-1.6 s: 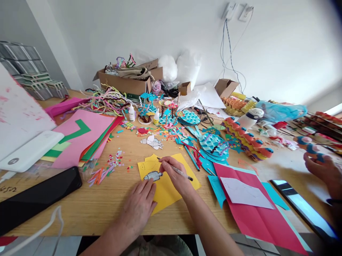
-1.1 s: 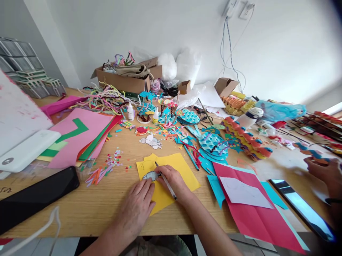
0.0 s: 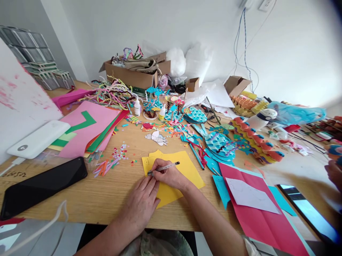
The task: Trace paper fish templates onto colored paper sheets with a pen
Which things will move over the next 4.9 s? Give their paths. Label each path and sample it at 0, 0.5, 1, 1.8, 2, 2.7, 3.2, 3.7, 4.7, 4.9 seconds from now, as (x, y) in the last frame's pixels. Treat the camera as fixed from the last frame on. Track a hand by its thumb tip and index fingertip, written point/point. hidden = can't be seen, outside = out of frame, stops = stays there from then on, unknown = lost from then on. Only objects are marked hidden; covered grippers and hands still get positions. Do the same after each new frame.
pen with black end: (165, 168) (165, 169) (165, 169) (166, 166) (165, 165) (167, 164) (168, 165) (168, 164) (171, 164) (171, 164)
right hand: (155, 175)/(153, 174) (155, 175)/(153, 174) (154, 174)/(152, 174) (156, 173)/(155, 172) (156, 172)/(155, 171) (158, 170)/(157, 169) (158, 170)/(157, 169) (158, 170)/(158, 169) stops

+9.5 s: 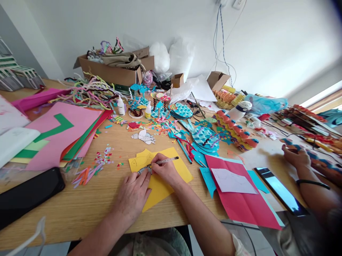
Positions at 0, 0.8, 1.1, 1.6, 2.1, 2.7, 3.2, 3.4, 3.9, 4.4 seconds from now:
pen with black end: (165, 161) (164, 161) (164, 161) (165, 163) (166, 163) (168, 167) (168, 166) (167, 166) (169, 165) (171, 167)
right hand: (154, 165)/(153, 164) (154, 165)/(153, 164) (154, 165)/(153, 165) (155, 167)/(154, 166) (156, 166)/(155, 165) (157, 169)/(156, 169) (157, 168)/(156, 168) (157, 167)/(156, 167) (159, 167)/(158, 167) (161, 168)/(161, 168)

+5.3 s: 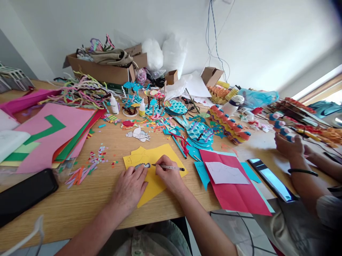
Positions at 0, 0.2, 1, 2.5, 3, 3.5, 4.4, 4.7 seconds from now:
pen with black end: (169, 167) (166, 164) (165, 166) (166, 168) (163, 169) (162, 171) stops
right hand: (157, 166)/(157, 167) (156, 164)/(155, 164) (156, 166)/(155, 166) (155, 169)/(154, 169) (154, 170)/(153, 170) (153, 171)/(152, 171) (153, 173)/(152, 173) (153, 173)/(151, 174)

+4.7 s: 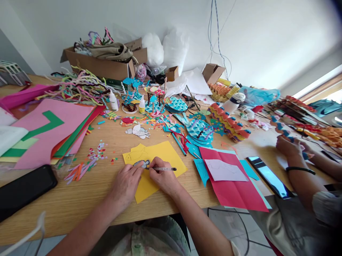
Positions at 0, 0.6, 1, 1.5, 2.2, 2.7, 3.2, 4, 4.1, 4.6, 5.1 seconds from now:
pen with black end: (161, 169) (161, 166) (161, 166) (161, 166) (159, 167) (160, 166) (157, 168) (154, 167) (164, 166) (156, 168) (163, 167)
left hand: (138, 174)/(144, 170) (136, 174)/(144, 170) (136, 174)/(142, 168) (136, 174)/(142, 170) (136, 174)/(141, 170) (136, 175)/(142, 170) (136, 175)/(142, 170) (136, 175)/(142, 166) (136, 175)/(141, 166) (134, 173)/(143, 169) (132, 168)/(140, 170)
right hand: (152, 170)/(151, 170) (151, 169)/(150, 169) (151, 169)/(149, 169) (151, 169)/(149, 170) (148, 170)/(147, 171) (148, 170)/(147, 171) (147, 171)/(145, 172) (145, 171)/(144, 171) (150, 168)/(149, 168) (146, 163)/(144, 162) (147, 165)/(147, 166)

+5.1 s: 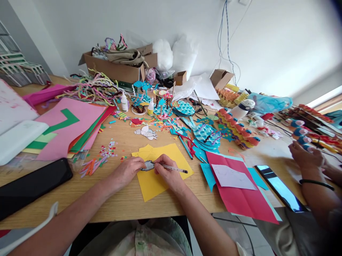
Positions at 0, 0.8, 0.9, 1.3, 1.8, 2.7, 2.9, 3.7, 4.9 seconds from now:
pen with black end: (171, 168) (161, 172) (161, 171) (157, 170) (154, 171) stops
right hand: (155, 165)/(155, 166) (151, 172)/(150, 173) (151, 172)/(150, 173) (147, 172)/(146, 172) (144, 170)/(143, 172) stops

